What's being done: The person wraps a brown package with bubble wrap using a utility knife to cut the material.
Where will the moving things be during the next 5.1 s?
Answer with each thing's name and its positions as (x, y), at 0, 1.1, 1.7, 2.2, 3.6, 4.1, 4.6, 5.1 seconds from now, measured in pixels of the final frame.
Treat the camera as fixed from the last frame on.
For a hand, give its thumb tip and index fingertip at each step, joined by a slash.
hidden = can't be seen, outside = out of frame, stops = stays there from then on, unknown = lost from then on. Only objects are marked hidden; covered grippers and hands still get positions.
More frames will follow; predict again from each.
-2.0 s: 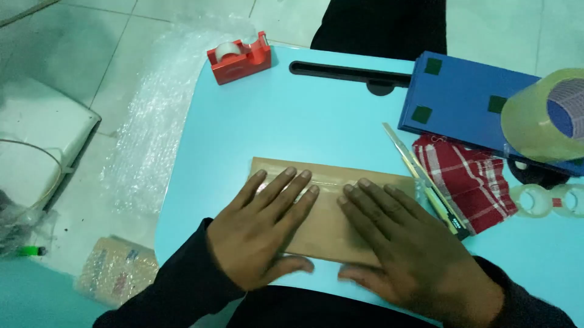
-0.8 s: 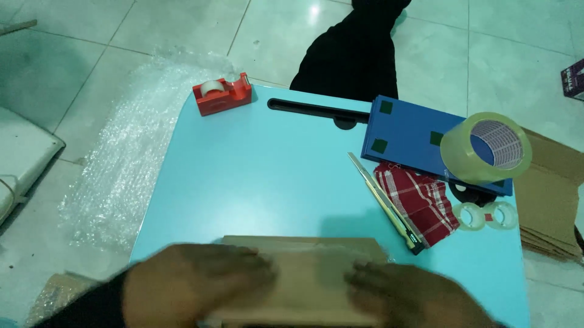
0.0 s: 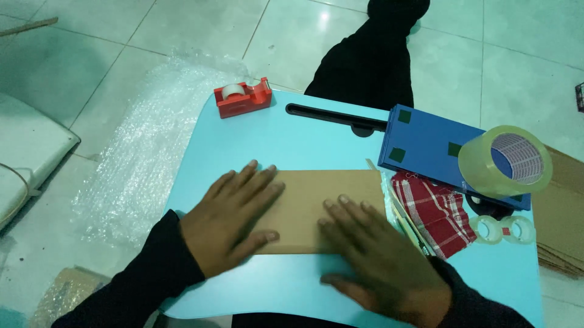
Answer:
brown paper package: (306, 211) (286, 221) (295, 234) (324, 229) (299, 227) (317, 225) (190, 149) (190, 149)
yellow utility knife: (406, 221) hidden (402, 244) (470, 265) (436, 220) (436, 220) hidden hidden
left hand: (275, 234)/(279, 184) (243, 211)/(237, 195) (270, 233)/(298, 192) (312, 207)/(341, 170) (292, 252)/(284, 202) (304, 256)/(293, 199) (92, 175)/(80, 166) (106, 212)/(89, 207)
right hand: (321, 284)/(321, 220) (315, 238)/(308, 205) (401, 293)/(402, 269) (469, 309)/(466, 287) (295, 222)/(297, 176) (302, 223)/(303, 175) (294, 161)/(274, 135) (120, 138)/(125, 127)

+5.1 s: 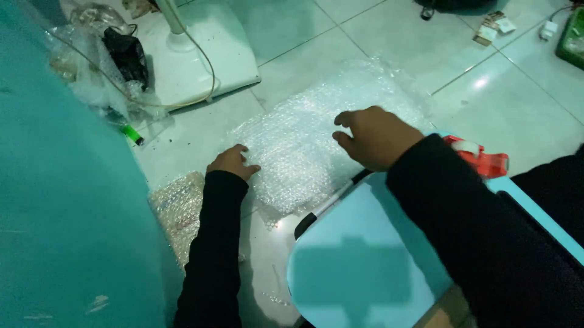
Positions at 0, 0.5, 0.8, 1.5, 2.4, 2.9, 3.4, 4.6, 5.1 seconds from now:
clear bubble wrap sheet: (319, 137) (323, 129) (324, 124) (324, 119) (312, 120) (314, 118) (324, 120) hidden outside
left hand: (255, 167)/(243, 151) (250, 156)/(241, 146) (256, 143)/(244, 135) (284, 159)/(261, 124) (293, 142)/(271, 115) (318, 143)/(314, 129) (319, 143)/(322, 133) (318, 67)/(326, 71) outside
right hand: (341, 137)/(342, 126) (327, 162)/(330, 154) (304, 160)/(307, 150) (296, 163)/(301, 167) (311, 97)/(314, 95) (298, 124)/(318, 89) (303, 139)/(326, 113) unknown

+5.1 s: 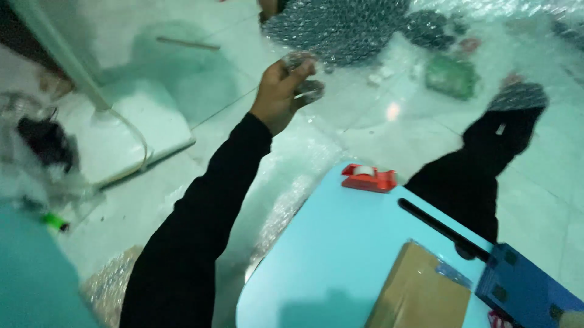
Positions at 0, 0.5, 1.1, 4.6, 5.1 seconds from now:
brown paper package: (422, 293) (422, 293) (422, 293) (422, 293) outside
clear bubble wrap sheet: (429, 50) (540, 122) (486, 141) outside outside
left hand: (305, 66)/(310, 60) (408, 38)/(404, 48) (401, 7)/(399, 22) outside outside

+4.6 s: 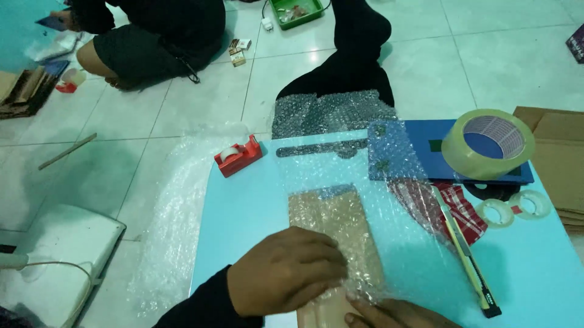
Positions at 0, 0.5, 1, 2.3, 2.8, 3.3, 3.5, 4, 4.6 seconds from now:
brown paper package: (336, 251) (417, 266) (485, 278) (311, 262) (317, 263) (322, 258) (320, 256) (323, 250) (317, 245)
clear bubble wrap sheet: (356, 196) (345, 184) (325, 201) stops
left hand: (332, 284)/(343, 274) (295, 242)/(304, 235) outside/(311, 304) outside/(268, 272) outside/(294, 237) (293, 317)/(303, 232) (294, 317)/(301, 233) (301, 311)/(303, 235) (301, 313)/(298, 229)

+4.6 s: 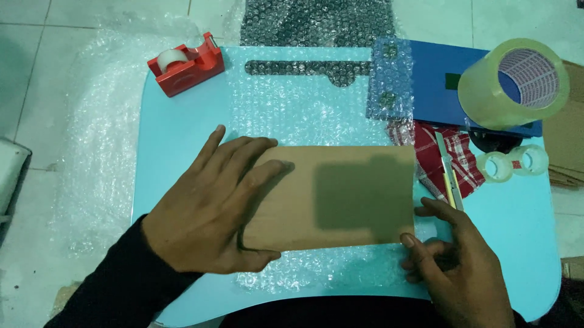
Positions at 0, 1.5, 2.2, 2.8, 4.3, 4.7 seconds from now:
brown paper package: (327, 198) (327, 200) (296, 191) (287, 192) (276, 190) (276, 190)
clear bubble wrap sheet: (318, 128) (318, 128) (284, 122) (280, 119) (262, 117) (244, 128)
red tape dispenser: (186, 67) (179, 66) (231, 175) (545, 198) hidden hidden
left hand: (277, 256)/(283, 163) (171, 89)/(159, 50) (225, 197)/(225, 146) (336, 235)/(342, 158) (243, 210)/(219, 109) (178, 225)/(153, 163)
right hand: (407, 246)/(429, 204) (370, 253)/(375, 198) (344, 256)/(361, 182) (539, 234)/outside unknown

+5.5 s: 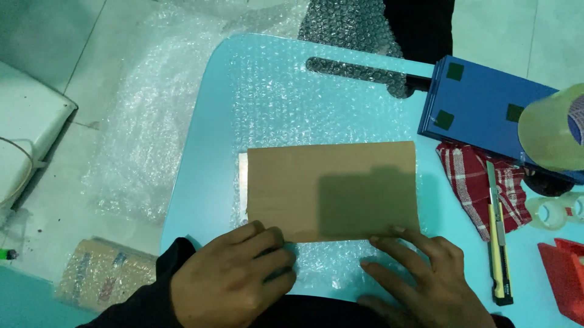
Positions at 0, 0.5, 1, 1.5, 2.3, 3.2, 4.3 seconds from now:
clear bubble wrap sheet: (328, 123) (329, 118) (328, 115) (326, 117) (340, 117) (350, 112) (350, 113)
left hand: (283, 284)/(287, 272) (280, 245)/(288, 232) (278, 222)/(284, 197) (336, 284)/(343, 240) (329, 235)/(346, 208) (333, 219)/(347, 200) (335, 189)/(337, 185)
right hand: (364, 302)/(365, 266) (389, 264)/(380, 244) (386, 225)/(394, 208) (402, 253)/(406, 221) (357, 258)/(357, 230) stops

